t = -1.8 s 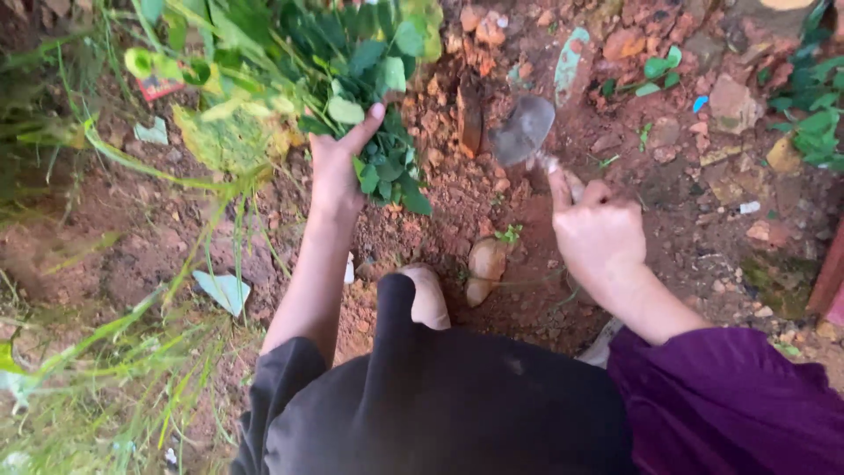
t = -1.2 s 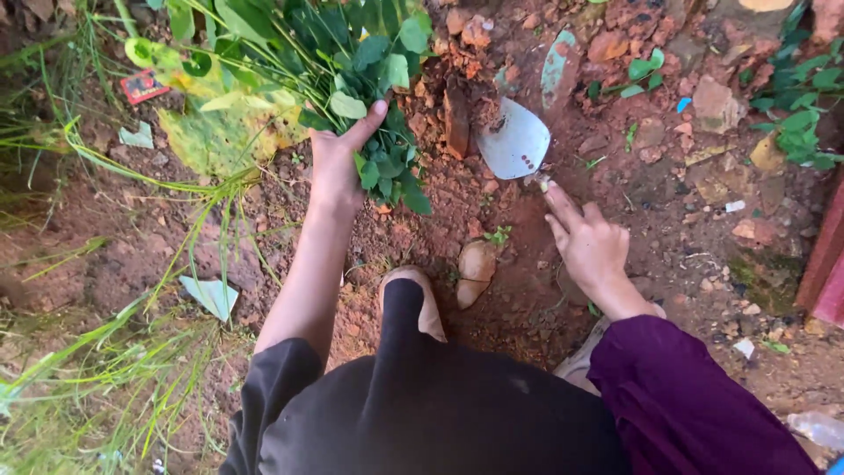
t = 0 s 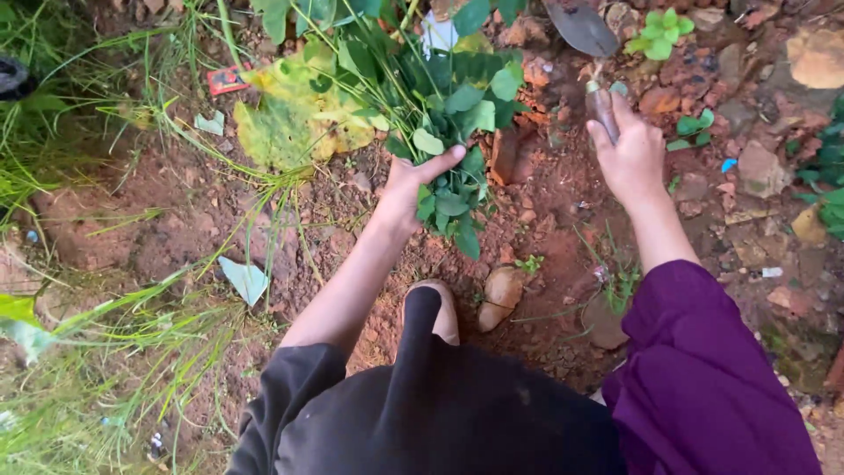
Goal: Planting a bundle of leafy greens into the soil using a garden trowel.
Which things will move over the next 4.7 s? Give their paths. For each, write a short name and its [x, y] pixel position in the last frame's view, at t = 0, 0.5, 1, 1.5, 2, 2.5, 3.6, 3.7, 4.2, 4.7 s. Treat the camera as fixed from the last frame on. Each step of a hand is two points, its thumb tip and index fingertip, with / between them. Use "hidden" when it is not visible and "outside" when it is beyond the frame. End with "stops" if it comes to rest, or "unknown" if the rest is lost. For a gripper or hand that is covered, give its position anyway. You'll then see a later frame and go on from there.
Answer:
metal garden trowel with wooden handle: [595, 63] [582, 77] stops
bundle of leafy green stems: [422, 108] [452, 130] [389, 114] [379, 118] [389, 119] [392, 120] [386, 124] [386, 124] [394, 123] [402, 121]
small leafy sprig: hidden [541, 132] [602, 112] [563, 124] [556, 136] [546, 137] [538, 120] [537, 121] [537, 127] [537, 108]
left hand: [459, 155]/[450, 130] [486, 171]/[478, 145] [434, 154]/[423, 130] [424, 158]/[410, 134] [430, 157]/[418, 138] [434, 158]/[418, 135] [429, 162]/[416, 140] [428, 161]/[415, 139] [433, 160]/[422, 141] [442, 163]/[430, 140]
right hand: [591, 124]/[613, 88] [509, 194]/[510, 192] [559, 116]/[558, 114] [530, 130]/[534, 127] [535, 134]/[541, 134] [528, 135]/[536, 136] [529, 119]/[537, 123] [527, 119]/[537, 124] [532, 122]/[535, 118] [526, 137]/[527, 145]

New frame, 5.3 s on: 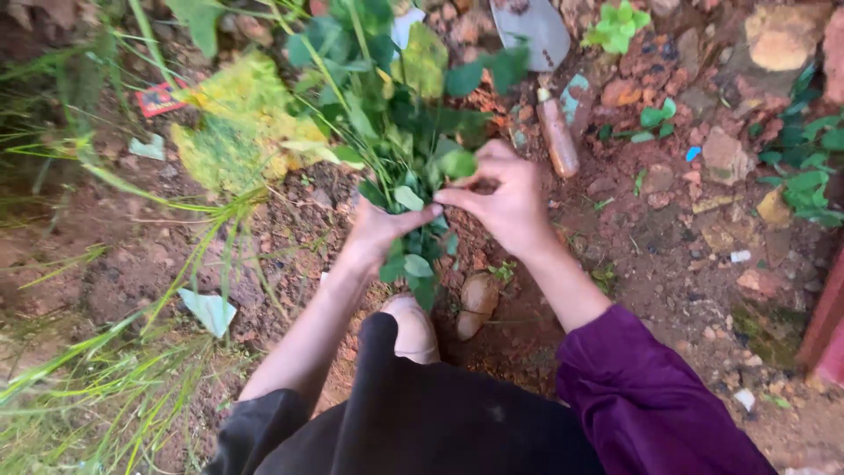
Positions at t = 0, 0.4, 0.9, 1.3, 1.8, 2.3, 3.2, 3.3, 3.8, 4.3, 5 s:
metal garden trowel with wooden handle: [543, 77] [542, 72] [581, 143] [540, 178] [528, 200] [523, 213] [557, 163] [549, 161] [529, 216] [591, 201] [530, 203]
bundle of leafy green stems: [389, 142] [319, 127] [298, 122] [304, 117] [336, 108] [335, 109] [328, 113] [327, 112] [325, 111] [330, 108] [344, 103]
reddish-brown brick fragment: [468, 153] [468, 153] [468, 153] [468, 153] [468, 153] [468, 153] [455, 65] stops
left hand: [436, 210]/[421, 175] [387, 184]/[360, 149] [365, 163]/[333, 130] [361, 159]/[336, 130] [391, 143]/[367, 115] [385, 150]/[364, 120] [383, 149]/[355, 117] [381, 149]/[357, 120] [378, 150]/[349, 116] [380, 147]/[360, 119] [396, 145]/[373, 114]
right hand: [449, 190]/[462, 183] [541, 140]/[564, 105] [614, 210]/[609, 152] [595, 231]/[568, 189] [568, 249]/[550, 215] [531, 255]/[539, 222] [561, 214]/[559, 177] [559, 209]/[551, 180] [552, 236]/[532, 246] [609, 256]/[608, 220] [558, 251]/[561, 223]

